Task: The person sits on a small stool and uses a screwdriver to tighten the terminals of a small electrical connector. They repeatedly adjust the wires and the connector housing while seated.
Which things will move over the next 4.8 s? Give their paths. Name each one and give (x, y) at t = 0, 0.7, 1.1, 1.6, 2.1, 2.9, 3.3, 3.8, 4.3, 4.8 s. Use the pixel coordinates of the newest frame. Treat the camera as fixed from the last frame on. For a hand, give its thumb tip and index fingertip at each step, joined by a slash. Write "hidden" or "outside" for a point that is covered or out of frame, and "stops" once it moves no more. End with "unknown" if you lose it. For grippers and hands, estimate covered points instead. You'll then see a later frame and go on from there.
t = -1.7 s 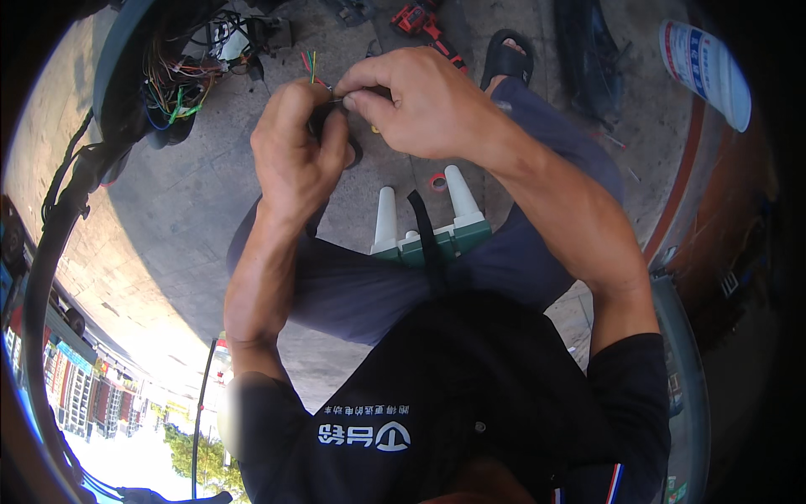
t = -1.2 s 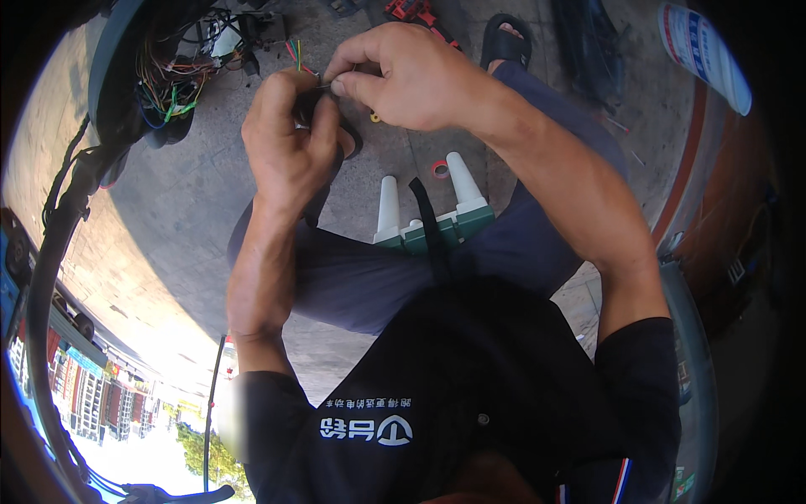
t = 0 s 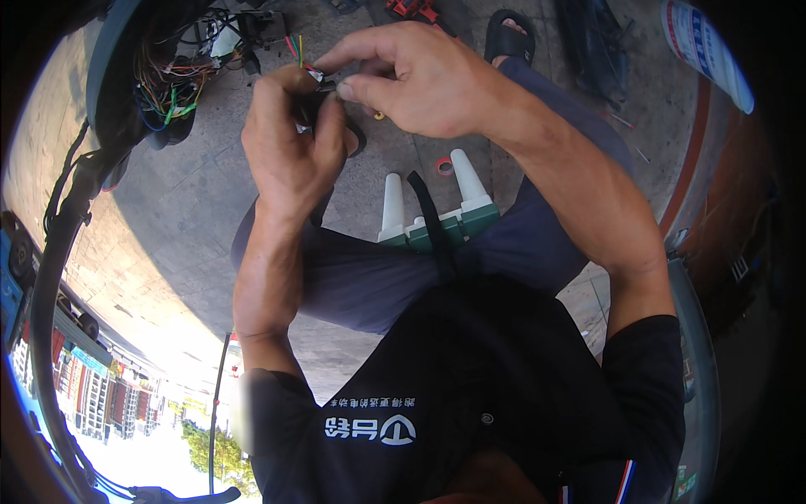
black cylindrical connector with colored wires: (309, 101) (307, 94) (311, 91) (320, 88) (323, 87) (324, 89) (322, 88) (320, 91) (321, 82) (325, 94)
small clear-handled screwdriver: (345, 82) (340, 81) (352, 48) (407, 28) (474, 14) (475, 19) (473, 18) (431, 11) (392, 9) (472, 0)
left hand: (337, 94)/(307, 78) (328, 87)/(294, 61) (333, 91)/(306, 52) (337, 98)/(320, 52) (338, 98)/(327, 52) (339, 99)/(330, 58) (337, 97)/(330, 56) (319, 92)/(336, 49) (330, 90)/(340, 57) (365, 104)/(351, 68)
right hand: (347, 87)/(325, 71) (347, 77)/(323, 60) (356, 64)/(331, 47) (364, 63)/(341, 53) (374, 70)/(355, 63) (368, 75)/(363, 69) (362, 65)/(361, 61) (377, 46)/(358, 35) (394, 21)/(369, 6) (376, 66)/(352, 61)

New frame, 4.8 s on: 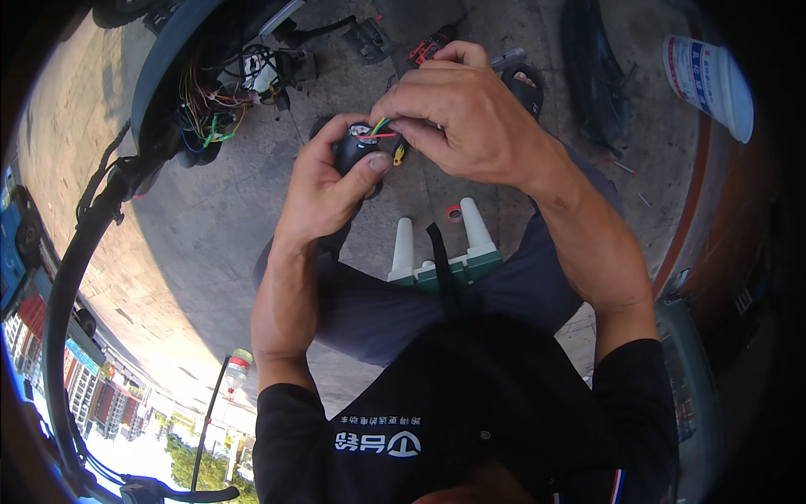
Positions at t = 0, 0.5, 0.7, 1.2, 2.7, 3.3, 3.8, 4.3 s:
black cylindrical connector with colored wires: (356, 145) (359, 146) (355, 147) (356, 147) (351, 153) (368, 149) (375, 149) (363, 145)
small clear-handled screwdriver: (485, 71) (481, 73) (479, 74) (481, 79) (469, 80) (430, 109) (404, 131) (397, 129)
left hand: (391, 158)/(380, 123) (393, 157)/(385, 132) (392, 158)/(385, 133) (392, 155)/(386, 135) (391, 159)/(371, 131) (351, 122)/(398, 128) (353, 116)/(398, 131) (341, 113)/(388, 127)
right hand: (402, 125)/(383, 119) (399, 126)/(385, 125) (400, 128)/(381, 125) (400, 130)/(380, 128) (393, 138)/(376, 138) (407, 119)/(393, 111) (407, 113)/(391, 105) (393, 110)/(377, 106)

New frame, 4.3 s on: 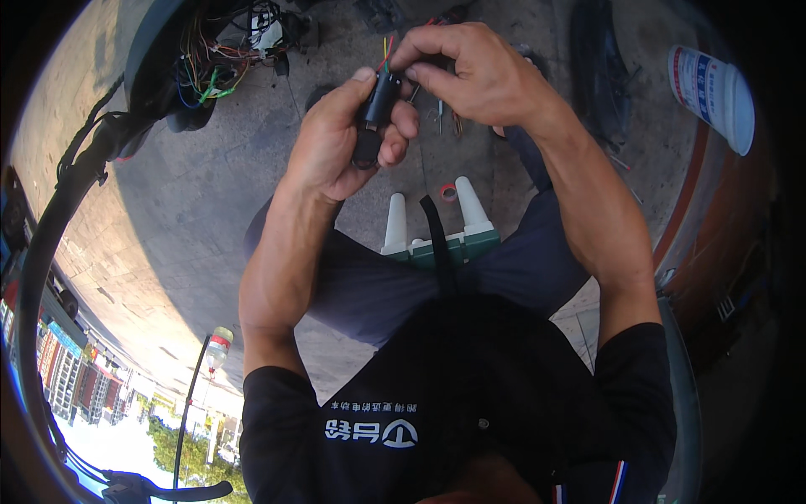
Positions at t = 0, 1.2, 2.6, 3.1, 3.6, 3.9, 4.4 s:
black cylindrical connector with colored wires: (378, 105) (380, 94) (346, 75) (346, 77) (351, 91) (359, 93) (372, 103)
small clear-handled screwdriver: (414, 92) (428, 71) hidden hidden (499, 30) (508, 24) (506, 26)
left hand: (357, 69)/(405, 89) (306, 58)/(401, 62) (378, 81)/(360, 46) (381, 86)/(363, 54) (391, 107)/(373, 65) (395, 106)/(381, 69) (414, 112)/(392, 88)
right hand: (412, 72)/(396, 67) (439, 32)/(424, 21) (387, 77)/(370, 75) (386, 82)/(372, 79) (414, 67)/(399, 59) (411, 78)/(398, 72) (414, 89)/(404, 87)

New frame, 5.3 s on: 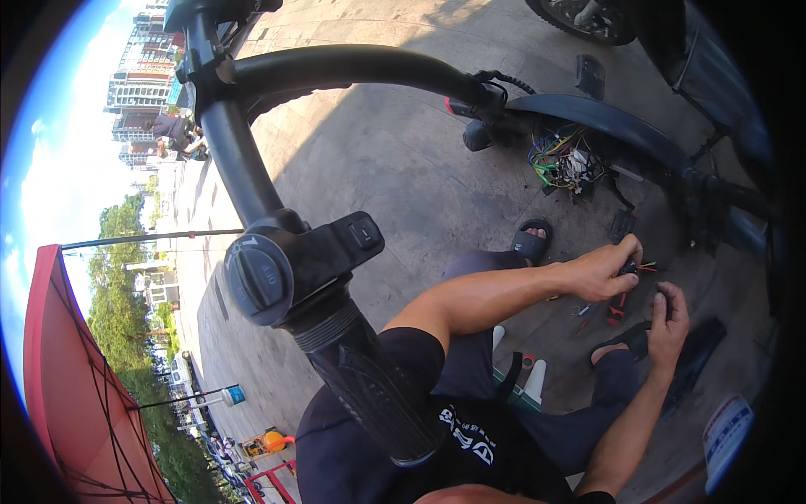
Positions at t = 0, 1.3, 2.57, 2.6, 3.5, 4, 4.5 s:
small clear-handled screwdriver: (660, 294) hidden hidden hidden hidden hidden (639, 283)
right hand: (659, 296)/(658, 289) (631, 287)/(638, 275) (631, 290)/(630, 278) (630, 289)/(630, 278) (631, 294)/(632, 285) (639, 285)/(642, 272) (639, 289)/(643, 277)

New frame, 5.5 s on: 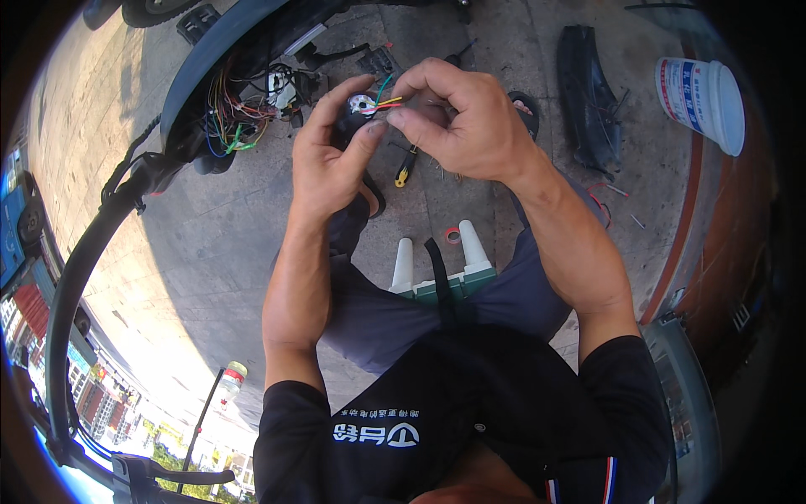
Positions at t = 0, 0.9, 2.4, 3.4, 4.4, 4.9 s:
black cylindrical connector with colored wires: (356, 116) (345, 109) (370, 152) (367, 139) (380, 156) (372, 149)
small clear-handled screwdriver: (428, 103) (403, 83) (503, 124) (507, 116) stops
left hand: (384, 127)/(365, 84) (366, 113)/(355, 81) (401, 164)/(393, 138) (368, 153)/(376, 124) (382, 174)/(391, 143) (378, 163)/(380, 131)
right hand: (400, 117)/(398, 99) (412, 87)/(410, 81) (408, 153)/(407, 147) (406, 142)/(405, 135) (420, 161)/(423, 154) (416, 152)/(420, 146)

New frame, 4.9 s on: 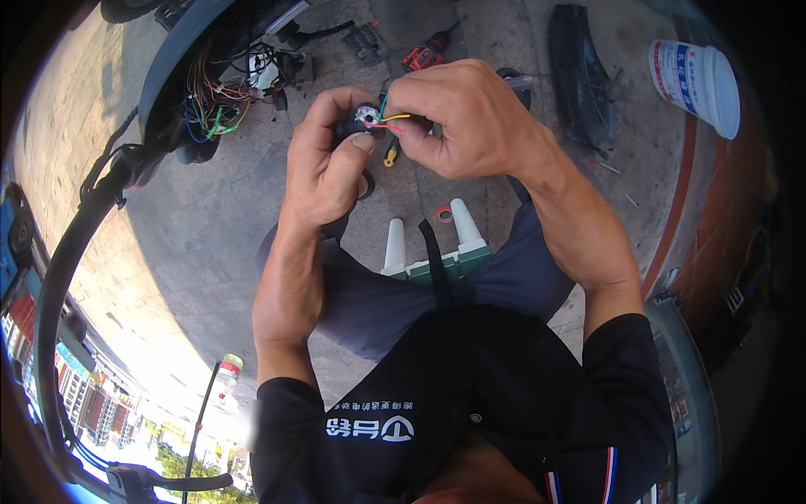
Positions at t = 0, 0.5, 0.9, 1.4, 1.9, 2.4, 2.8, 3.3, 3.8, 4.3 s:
black cylindrical connector with colored wires: (360, 122) (347, 108) (340, 101) (344, 107) (348, 111) (350, 114) (349, 111) (348, 107) (338, 105) (340, 109)
small clear-handled screwdriver: (509, 86) (511, 86) (388, 109) (389, 106) hidden hidden hidden hidden hidden hidden
left hand: (366, 137)/(368, 104) (353, 122)/(346, 87) (348, 115)/(337, 72) (380, 114)/(354, 72) (386, 119)/(359, 79) (393, 123)/(364, 83) (390, 118)/(360, 82) (384, 109)/(356, 77) (376, 110)/(349, 74) (376, 111)/(352, 80)
right hand: (407, 124)/(412, 117) (412, 108)/(409, 99) (392, 113)/(381, 99) (389, 115)/(372, 99) (392, 119)/(378, 106) (398, 124)/(377, 111) (396, 118)/(374, 105) (392, 113)/(371, 101) (387, 112)/(362, 101) (383, 116)/(366, 105)

